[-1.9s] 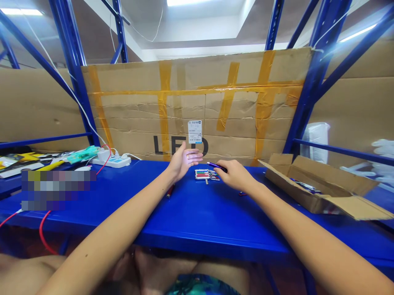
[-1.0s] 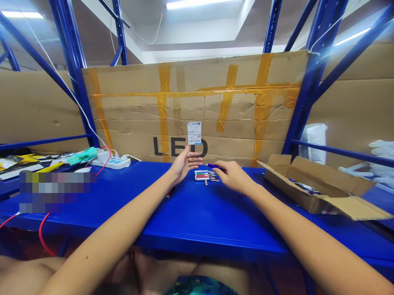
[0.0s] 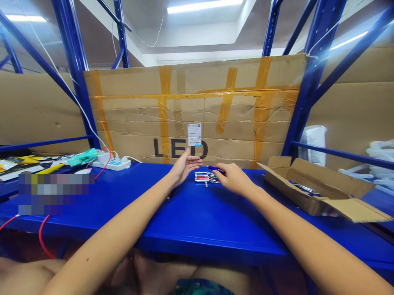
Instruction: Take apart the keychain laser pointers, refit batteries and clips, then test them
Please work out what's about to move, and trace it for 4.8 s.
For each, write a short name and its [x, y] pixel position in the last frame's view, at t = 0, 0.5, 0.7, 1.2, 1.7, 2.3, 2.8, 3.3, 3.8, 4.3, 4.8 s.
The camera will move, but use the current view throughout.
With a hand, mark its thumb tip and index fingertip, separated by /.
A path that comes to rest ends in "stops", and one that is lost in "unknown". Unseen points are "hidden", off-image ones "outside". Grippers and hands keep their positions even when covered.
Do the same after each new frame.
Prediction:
blue keychain laser pointer: [216, 169] [216, 168] [216, 168] [216, 168] [216, 168] [215, 169] [210, 170] [205, 165] [203, 169] stops
left hand: [188, 148]/[201, 158] [189, 148]/[201, 158] [189, 148]/[202, 158] [189, 148]/[201, 159] [190, 148]/[201, 159] [191, 148]/[203, 159] [207, 171]/[206, 168] [199, 165]/[199, 165] [196, 170]/[200, 169] [194, 168]/[195, 168] [176, 190]/[175, 185]
right hand: [214, 170]/[215, 174] [214, 170]/[215, 177] [214, 170]/[213, 173] [214, 171]/[212, 173] [214, 171]/[212, 171] [214, 173]/[211, 172] [212, 172]/[211, 171] [216, 165]/[213, 165] [213, 170]/[207, 171] [215, 169]/[209, 170] [209, 178]/[206, 183]

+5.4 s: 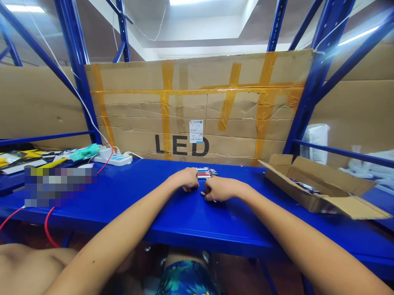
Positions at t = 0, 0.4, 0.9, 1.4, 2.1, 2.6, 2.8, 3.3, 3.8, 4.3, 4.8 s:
red keychain laser pointer body: [201, 188] [223, 179] [220, 181] [220, 180] [219, 179] [218, 180] [220, 183] [217, 179] [219, 181] [216, 177] [217, 177]
silver button battery: hidden hidden hidden [210, 186] [208, 176] [214, 178] hidden hidden hidden hidden hidden
silver button battery: hidden hidden hidden hidden [211, 186] [211, 186] [210, 186] [213, 174] hidden hidden hidden
silver button battery: hidden hidden hidden hidden [209, 187] [209, 187] [209, 187] [209, 187] [211, 184] [212, 174] hidden
left hand: [198, 189]/[196, 186] [204, 180]/[202, 181] [210, 184]/[208, 187] [205, 182]/[212, 187] [207, 181]/[209, 182] [211, 178]/[215, 179] [208, 186]/[208, 186] [210, 175]/[212, 176] [211, 184]/[214, 185] [210, 174]/[213, 175] [193, 185]/[196, 185]
right hand: [209, 199]/[210, 200] [230, 185]/[230, 186] [228, 186]/[227, 186] [229, 188]/[225, 187] [221, 187]/[220, 186] [222, 186]/[217, 188] [225, 187]/[217, 189] [221, 186]/[218, 187] [224, 186]/[219, 188] [219, 185]/[217, 185] [219, 183]/[218, 185]

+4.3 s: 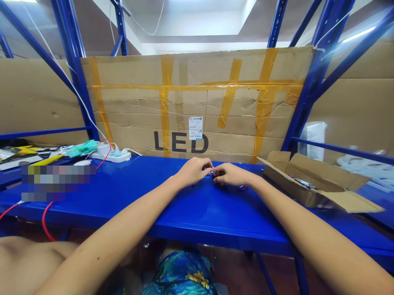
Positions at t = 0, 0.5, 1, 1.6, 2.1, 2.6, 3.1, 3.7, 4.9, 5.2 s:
red keychain laser pointer body: [215, 173] [216, 173] [214, 171] [215, 162] [214, 164] [214, 164] [217, 168] [223, 171] [213, 162] [214, 162]
silver laser pointer tip: hidden hidden [208, 169] [210, 163] [210, 164] [210, 164] [213, 166] [217, 170] [209, 162] [210, 163]
left hand: [210, 170]/[213, 171] [192, 181]/[195, 181] [206, 170]/[207, 171] [214, 161]/[211, 164] [212, 163]/[210, 166] [211, 165]/[210, 168] [212, 167]/[214, 169] [215, 171]/[218, 172] [212, 161]/[210, 164] [212, 162]/[210, 164]
right hand: [218, 180]/[216, 181] [218, 179]/[217, 181] [215, 177]/[212, 179] [216, 165]/[215, 164] [214, 163]/[213, 169] [212, 166]/[215, 168] [213, 165]/[220, 172] [217, 170]/[220, 172] [215, 163]/[213, 164] [214, 164]/[213, 166]

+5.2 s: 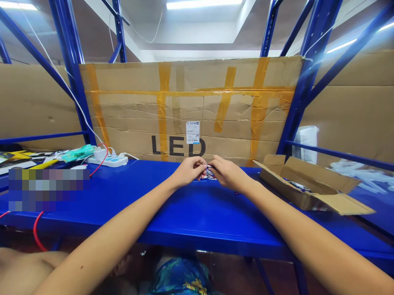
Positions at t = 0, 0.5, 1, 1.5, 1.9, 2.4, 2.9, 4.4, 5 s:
red keychain laser pointer body: [211, 166] [212, 169] [216, 175] [219, 178] [215, 172] [213, 167] [212, 169] [212, 166] [197, 164]
pointer end cap with keychain clip: [238, 193] [238, 193] [238, 193] [238, 193] [238, 193] [238, 193] [238, 193] [238, 193] [229, 187]
silver laser pointer tip: [207, 167] [209, 169] [212, 173] [214, 176] [210, 172] [206, 167] [207, 170] [207, 163] hidden
left hand: [209, 166]/[207, 169] [208, 171]/[209, 172] [211, 175]/[213, 176] [214, 178]/[216, 179] [209, 172]/[210, 175] [209, 168]/[208, 170] [210, 169]/[209, 172] [210, 166]/[207, 165] [198, 159]/[201, 154]
right hand: [211, 168]/[210, 170] [210, 168]/[216, 176] [212, 174]/[218, 180] [214, 176]/[218, 182] [212, 179]/[213, 171] [213, 169]/[209, 168] [213, 169]/[214, 174] [220, 171]/[218, 164] [231, 192]/[232, 191]

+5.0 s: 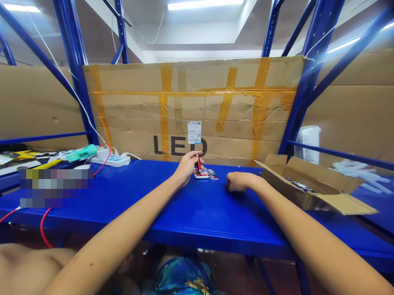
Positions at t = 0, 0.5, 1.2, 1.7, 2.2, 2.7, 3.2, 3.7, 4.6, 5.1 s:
red keychain laser pointer body: [199, 164] [202, 168] [204, 168] [204, 165] [204, 164] [207, 165] [207, 167] [206, 169] [207, 171] [207, 172]
pointer end cap with keychain clip: [230, 187] [215, 173] [213, 167] [212, 166] [211, 166] [216, 166] hidden hidden hidden hidden
left hand: [200, 158]/[203, 153] [210, 171]/[211, 170] [210, 170]/[206, 173] [208, 167]/[208, 162] [205, 166]/[206, 164] [202, 166]/[202, 162] [204, 170]/[207, 166] [186, 144]/[197, 155] [190, 148]/[202, 161] [192, 149]/[203, 163]
right hand: [232, 192]/[233, 191] [214, 174]/[217, 173] [212, 168]/[217, 168] [213, 167]/[215, 170] [212, 167]/[211, 170] [217, 166]/[215, 166] [209, 172]/[209, 173] [207, 173]/[210, 173] [208, 174]/[212, 178] [208, 175]/[211, 179]

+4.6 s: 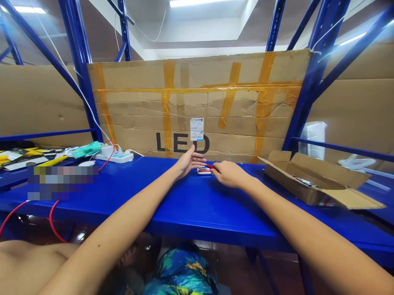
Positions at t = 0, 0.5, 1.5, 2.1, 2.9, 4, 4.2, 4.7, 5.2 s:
red keychain laser pointer body: [210, 166] [210, 168] [209, 168] [212, 166] [211, 167] [210, 157] [206, 159] [205, 162] [206, 162]
left hand: [193, 143]/[205, 157] [195, 144]/[206, 158] [197, 146]/[208, 160] [196, 146]/[206, 159] [195, 146]/[206, 160] [206, 158]/[207, 157] [202, 160]/[205, 159] [201, 164]/[203, 163] [201, 164]/[204, 164]
right hand: [211, 169]/[214, 173] [211, 170]/[214, 174] [212, 171]/[214, 174] [213, 169]/[214, 171] [212, 169]/[212, 171] [216, 157]/[213, 156] [213, 159]/[211, 159] [211, 162]/[209, 163] [213, 163]/[209, 163]

